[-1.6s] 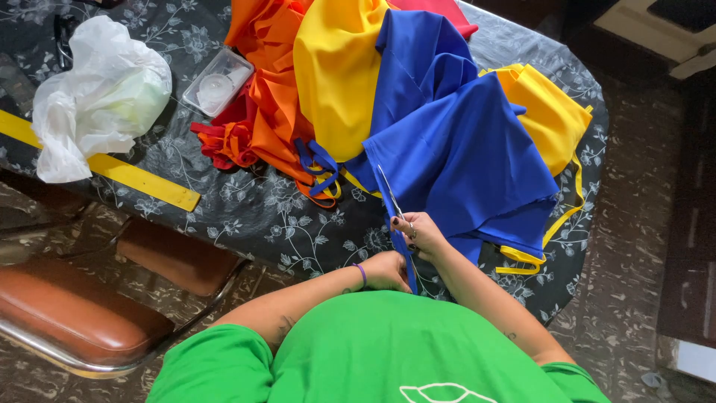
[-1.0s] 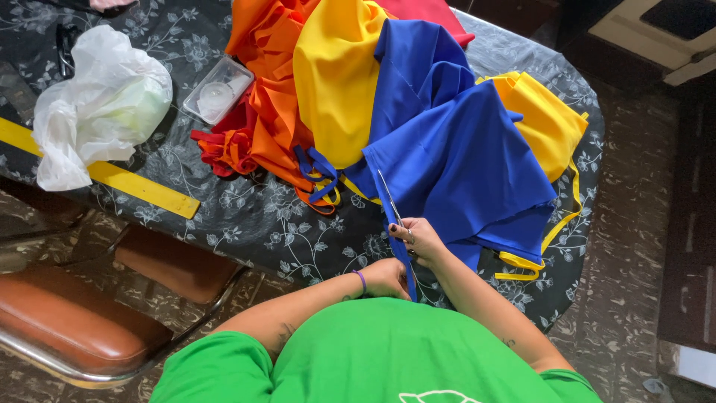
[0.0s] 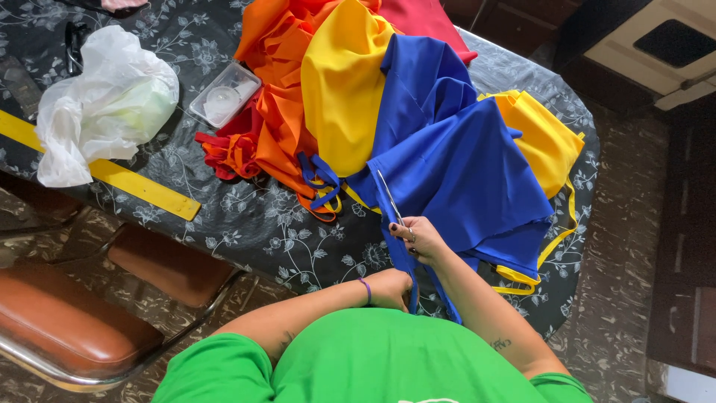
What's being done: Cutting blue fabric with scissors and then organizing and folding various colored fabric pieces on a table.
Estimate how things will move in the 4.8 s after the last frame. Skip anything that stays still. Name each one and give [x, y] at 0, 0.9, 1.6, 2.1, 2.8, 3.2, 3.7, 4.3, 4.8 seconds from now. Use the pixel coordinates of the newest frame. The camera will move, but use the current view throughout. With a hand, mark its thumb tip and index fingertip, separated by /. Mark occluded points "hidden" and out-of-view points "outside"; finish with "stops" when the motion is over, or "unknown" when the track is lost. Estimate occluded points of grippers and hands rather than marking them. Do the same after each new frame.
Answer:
metal scissors: [396, 213] [396, 206] [400, 224] [499, 237] [533, 210] [547, 194] [700, 234] [513, 264] [386, 233]
large blue fabric: [456, 174] [454, 176] [458, 177] [456, 181] [461, 171] [470, 156] [519, 140] [446, 186] [440, 179]
left hand: [410, 316]/[405, 308] [408, 319]/[404, 305] [396, 295]/[398, 286] [367, 201]/[352, 185] [401, 131]/[401, 134] [448, 106]/[440, 108] [410, 72]/[409, 80] [356, 201]/[353, 199] [349, 206]/[346, 206]
right hand: [387, 223]/[392, 233] [387, 215]/[394, 226] [390, 240]/[396, 243] [467, 242]/[481, 251] [498, 210]/[518, 223] [515, 192]/[530, 195] [643, 216]/[672, 229] [484, 282]/[499, 285] [380, 265]/[380, 257]

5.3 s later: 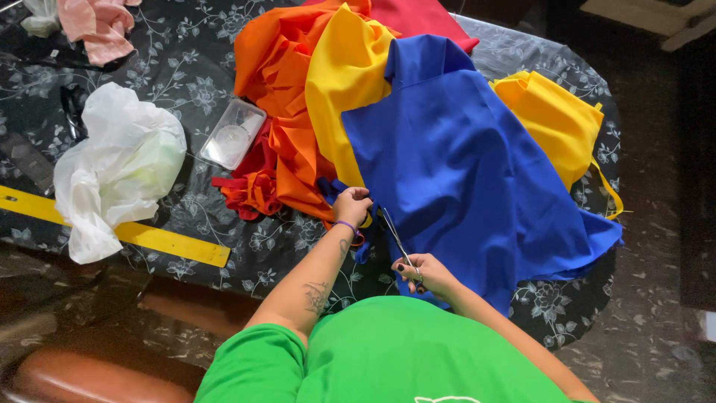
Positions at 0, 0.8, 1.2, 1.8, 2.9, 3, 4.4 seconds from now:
metal scissors: [398, 242] [388, 221] [388, 220] [386, 223] [381, 204] [381, 204] [374, 188]
left hand: [371, 202]/[369, 193] [381, 210]/[367, 187] [381, 211]/[366, 189] [381, 211]/[365, 188] [380, 214]/[363, 190] stops
right hand: [395, 266]/[396, 266] [384, 239]/[382, 241] [383, 239]/[382, 240] [381, 243]/[385, 246] [374, 217]/[382, 229] [374, 218]/[383, 229] [371, 201]/[379, 215]

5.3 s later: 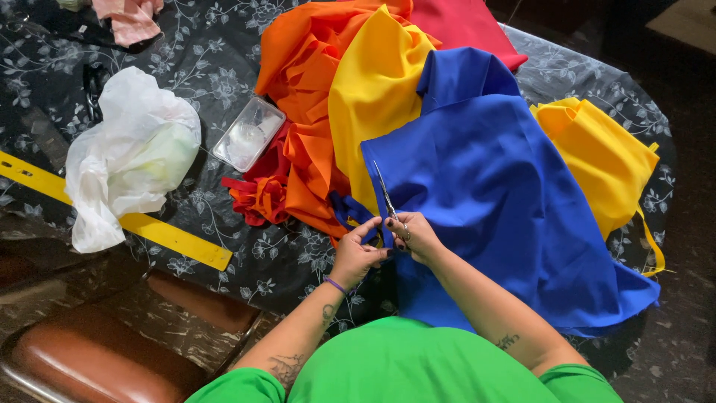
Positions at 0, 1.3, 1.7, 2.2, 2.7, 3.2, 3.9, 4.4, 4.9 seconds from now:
metal scissors: [389, 203] [387, 189] [387, 186] [387, 187] [427, 219] [428, 268] [418, 286] [669, 217] [549, 264]
large blue fabric: [483, 201] [482, 200] [483, 201] [484, 202] [484, 207] [484, 207] [484, 207] [498, 194] [525, 219]
narrow blue fabric strip: [383, 213] [387, 221] [388, 221] [380, 218] [363, 215] [343, 207] [357, 221] stops
left hand: [394, 252]/[380, 219] [392, 262]/[383, 227] [391, 264]/[382, 228] [390, 263]/[383, 227] [369, 238]/[363, 207] [349, 221]/[327, 178] [377, 260]/[376, 236] [379, 264]/[378, 247] [432, 288]/[425, 264]
right hand: [382, 215]/[390, 229] [379, 203]/[390, 214] [379, 200]/[390, 212] [378, 207]/[388, 213] [410, 246]/[419, 245] [420, 313]/[432, 284] [426, 314]/[435, 304] [605, 231]/[623, 235] [526, 290]/[544, 294]

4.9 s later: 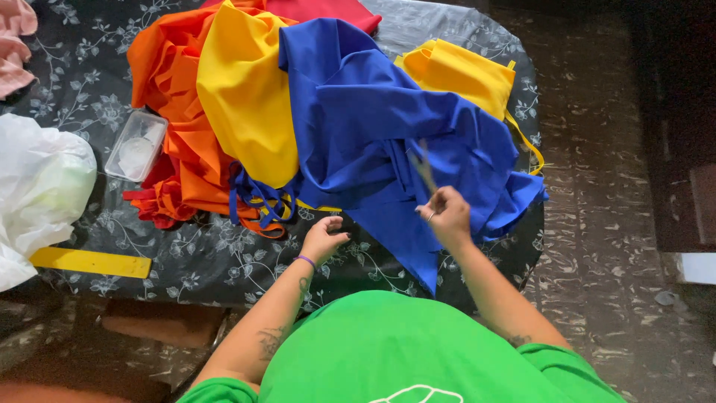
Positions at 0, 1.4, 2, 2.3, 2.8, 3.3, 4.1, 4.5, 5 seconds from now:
metal scissors: [428, 179] [396, 194] [427, 200] [447, 175] [449, 167] [383, 182] [396, 126] [390, 153] [424, 152]
large blue fabric: [397, 146] [391, 144] [367, 149] [363, 148] [363, 148] [366, 149] [353, 152] [358, 148] [366, 146]
left hand: [349, 236]/[341, 218] [254, 110]/[247, 99] [217, 143]/[207, 132] [243, 174]/[208, 168] [265, 190]/[243, 177] [325, 202]/[319, 184] [381, 181]/[375, 148] [363, 171]/[371, 161] [314, 119]/[317, 104]
right hand: [417, 208]/[432, 206] [387, 226]/[404, 209] [421, 224]/[439, 215] [434, 199]/[455, 193] [449, 190]/[457, 186] [400, 188]/[400, 188] [392, 155]/[401, 153] [386, 181]/[398, 171] [400, 178]/[409, 171]

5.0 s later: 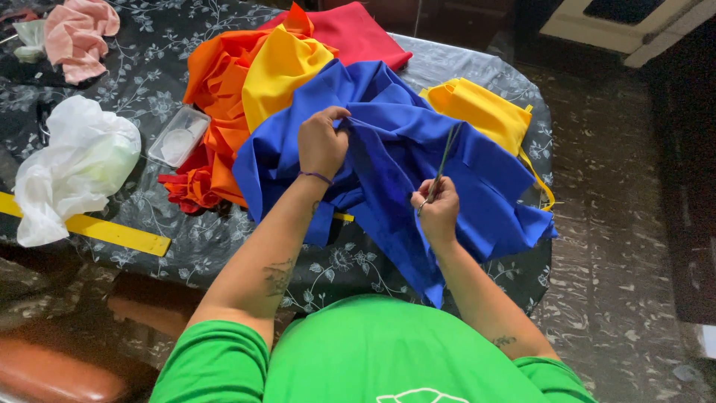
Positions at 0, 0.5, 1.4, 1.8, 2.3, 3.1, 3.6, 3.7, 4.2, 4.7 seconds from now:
metal scissors: [440, 174] [400, 168] [408, 129] [335, 121] [406, 269] [368, 329] [358, 321] stops
large blue fabric: [386, 162] [390, 160] [388, 169] [383, 174] [393, 173] [394, 189] [390, 192] stops
left hand: [343, 129]/[349, 116] [390, 222]/[388, 219] [370, 246]/[372, 246] [352, 239]/[351, 245] [358, 281]/[353, 274] [353, 293]/[348, 281] [348, 296]/[340, 280] [348, 296]/[339, 280] [348, 300]/[339, 282] [345, 303]/[339, 284]
right hand: [414, 195]/[423, 189] [376, 192]/[393, 187] [385, 151]/[399, 147] [338, 161]/[350, 148] [403, 298]/[407, 295] [362, 356]/[365, 355] [351, 340]/[353, 341] stops

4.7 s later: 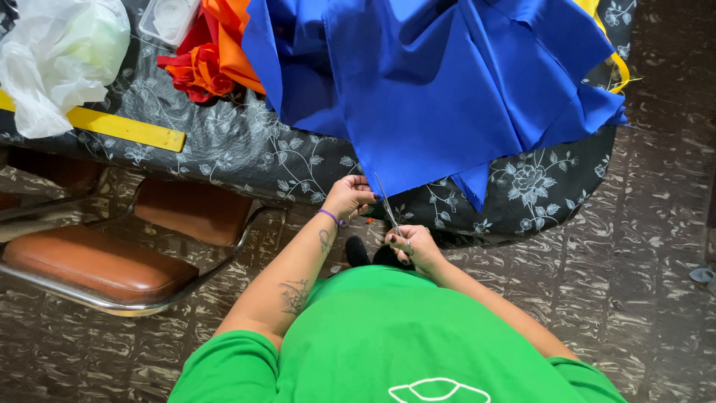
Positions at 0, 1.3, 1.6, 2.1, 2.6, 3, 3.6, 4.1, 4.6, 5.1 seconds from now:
metal scissors: [390, 213] [386, 206] [384, 202] [384, 201] [384, 200] [379, 187] [377, 183] [374, 179] [372, 169] [372, 167]
large blue fabric: [427, 76] [429, 71] [430, 74] [431, 74] [431, 71] [429, 67] [427, 66] [428, 62] [430, 58] [432, 56]
left hand: [378, 201]/[370, 182] [377, 203]/[365, 193] [377, 203]/[368, 193] [377, 204]/[370, 192] [375, 204]/[369, 190] [377, 205]/[371, 191] [375, 204]/[370, 191] [372, 205]/[366, 191] [373, 207]/[364, 198] [373, 208]/[365, 199]
right hand: [386, 233]/[387, 238] [382, 226]/[384, 233] [378, 219]/[379, 227] [379, 218]/[382, 225] [378, 221]/[383, 226] [373, 201]/[379, 215] [371, 201]/[378, 210] [370, 197]/[377, 206] [367, 183]/[373, 195] [364, 188]/[374, 195]

